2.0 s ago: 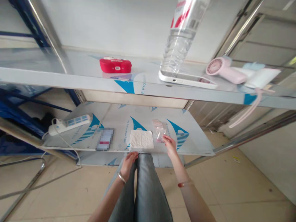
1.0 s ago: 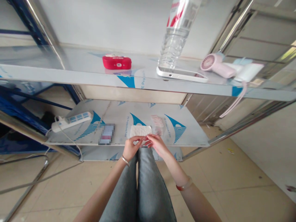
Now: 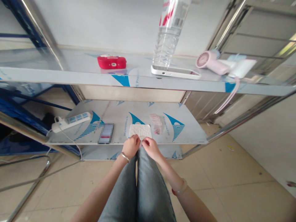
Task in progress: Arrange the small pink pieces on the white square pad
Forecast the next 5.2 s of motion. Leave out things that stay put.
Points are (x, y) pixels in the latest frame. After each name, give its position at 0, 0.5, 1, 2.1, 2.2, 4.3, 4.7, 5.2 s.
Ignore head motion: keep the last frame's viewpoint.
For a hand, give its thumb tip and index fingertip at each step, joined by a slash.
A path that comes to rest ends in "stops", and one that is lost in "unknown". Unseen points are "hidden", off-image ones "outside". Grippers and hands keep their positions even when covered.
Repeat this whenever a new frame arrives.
small clear zip bag: (141, 144) (141, 144) (143, 144) (151, 133) (154, 140) (144, 147) (140, 146) (138, 141)
left hand: (138, 139)/(138, 143) (139, 144)/(143, 145) (140, 144)/(146, 140) unknown
right hand: (144, 142)/(144, 145) (143, 144)/(143, 148) (143, 137)/(141, 141) (144, 135)/(153, 129) (149, 141)/(159, 137) (140, 152)/(141, 150) (143, 146)/(142, 149) (142, 145)/(142, 147)

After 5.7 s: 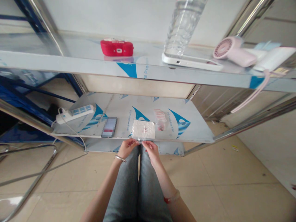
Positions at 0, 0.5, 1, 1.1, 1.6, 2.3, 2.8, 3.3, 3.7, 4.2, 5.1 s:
small clear zip bag: (140, 137) (139, 137) (138, 140) (138, 139) (139, 137) (142, 136) (140, 132) (130, 125) (123, 124) stops
small clear zip bag: hidden hidden hidden hidden hidden hidden hidden hidden hidden (161, 122) (155, 126)
left hand: (139, 142)/(138, 145) (138, 142)/(138, 145) (137, 142)/(137, 144) (138, 142)/(138, 145) (138, 142)/(138, 146) (140, 143)/(140, 147) (139, 138)/(137, 142) (127, 127)/(126, 129) (122, 127)/(120, 125) (141, 125)/(140, 121) (150, 131)/(152, 130)
right hand: (142, 142)/(142, 143) (140, 142)/(139, 143) (138, 143)/(138, 144) (138, 143)/(139, 145) (139, 143)/(140, 146) (142, 144)/(146, 150) (142, 139)/(146, 143) (132, 127)/(133, 131) (150, 123)/(150, 120) (164, 126)/(164, 126) (155, 131)/(156, 133)

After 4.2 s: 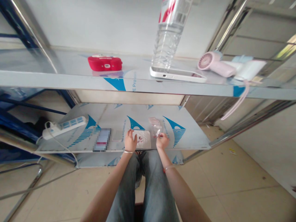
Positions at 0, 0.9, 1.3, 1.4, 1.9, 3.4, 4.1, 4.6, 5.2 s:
small clear zip bag: (157, 130) (150, 136) (148, 142) (148, 142) (146, 143) (147, 140) (147, 138) (147, 135) (151, 134)
bunch of small pink pieces: hidden hidden hidden hidden hidden hidden hidden (138, 137) (132, 138)
left hand: (135, 135)/(135, 130) (146, 142)/(148, 141) (147, 144)/(151, 141) (147, 144)/(150, 141) (146, 142)/(148, 142) (145, 141)/(146, 133) (145, 138)/(148, 139) (135, 131)/(141, 132) (131, 133)/(131, 136)
right hand: (160, 135)/(160, 134) (150, 141)/(151, 143) (150, 141)/(149, 144) (150, 142)/(148, 144) (148, 143)/(147, 145) (149, 138)/(148, 139) (147, 136)/(145, 138) (142, 134)/(147, 132) (145, 134)/(154, 132)

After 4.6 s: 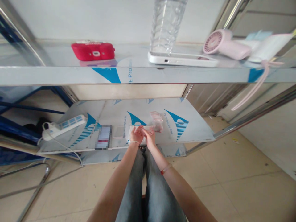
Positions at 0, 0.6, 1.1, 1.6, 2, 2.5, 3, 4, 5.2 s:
small clear zip bag: (148, 130) (153, 129) (157, 130) (157, 128) (156, 128) (157, 129) (147, 131) (143, 136) (143, 137)
bunch of small pink pieces: (139, 133) (133, 135) (136, 133) (138, 132) (139, 131) (138, 134) stops
left hand: (136, 127)/(142, 127) (132, 130)/(132, 132) (137, 125)/(139, 129) (139, 127)/(140, 130) (139, 128)/(140, 131) (134, 129)/(136, 128) (143, 134)/(144, 132) (140, 133)/(139, 136) (143, 135)/(142, 139)
right hand: (143, 130)/(148, 127) (146, 129)/(156, 126) (151, 130)/(160, 131) (150, 130)/(159, 131) (151, 130)/(159, 130) (152, 130)/(159, 129) (142, 135)/(146, 131) unknown

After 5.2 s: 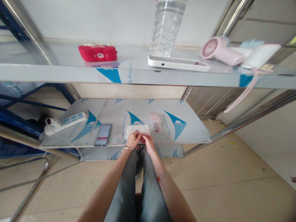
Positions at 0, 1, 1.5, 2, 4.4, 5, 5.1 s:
small clear zip bag: (142, 136) (123, 127) (116, 132) (117, 130) stops
left hand: (141, 133)/(140, 137) (121, 131)/(125, 135) (117, 135)/(117, 138) (119, 133)/(113, 130) (121, 137)/(122, 132) (141, 137)/(139, 128) (142, 138)/(140, 127)
right hand: (142, 134)/(142, 136) (141, 130)/(139, 135) (138, 132)/(135, 135) (141, 133)/(138, 135) (173, 124)/(173, 121) (160, 130)/(161, 131) (160, 130)/(160, 130)

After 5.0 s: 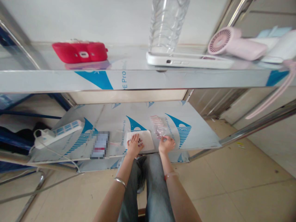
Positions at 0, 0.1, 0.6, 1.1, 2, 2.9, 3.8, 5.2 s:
small clear zip bag: (161, 132) (161, 131) (150, 136) (139, 141) (142, 148) stops
left hand: (142, 145)/(140, 134) (143, 146)/(141, 134) (144, 140)/(141, 130) (131, 138)/(131, 136) (140, 143)/(144, 139) (144, 147)/(142, 151) (145, 147)/(143, 151) (140, 158)/(146, 155)
right hand: (163, 136)/(164, 136) (163, 136)/(163, 136) (153, 138)/(155, 138) (147, 139)/(150, 140) (144, 145)/(142, 146) (145, 145)/(144, 151) (144, 148)/(145, 153) (144, 148)/(140, 148)

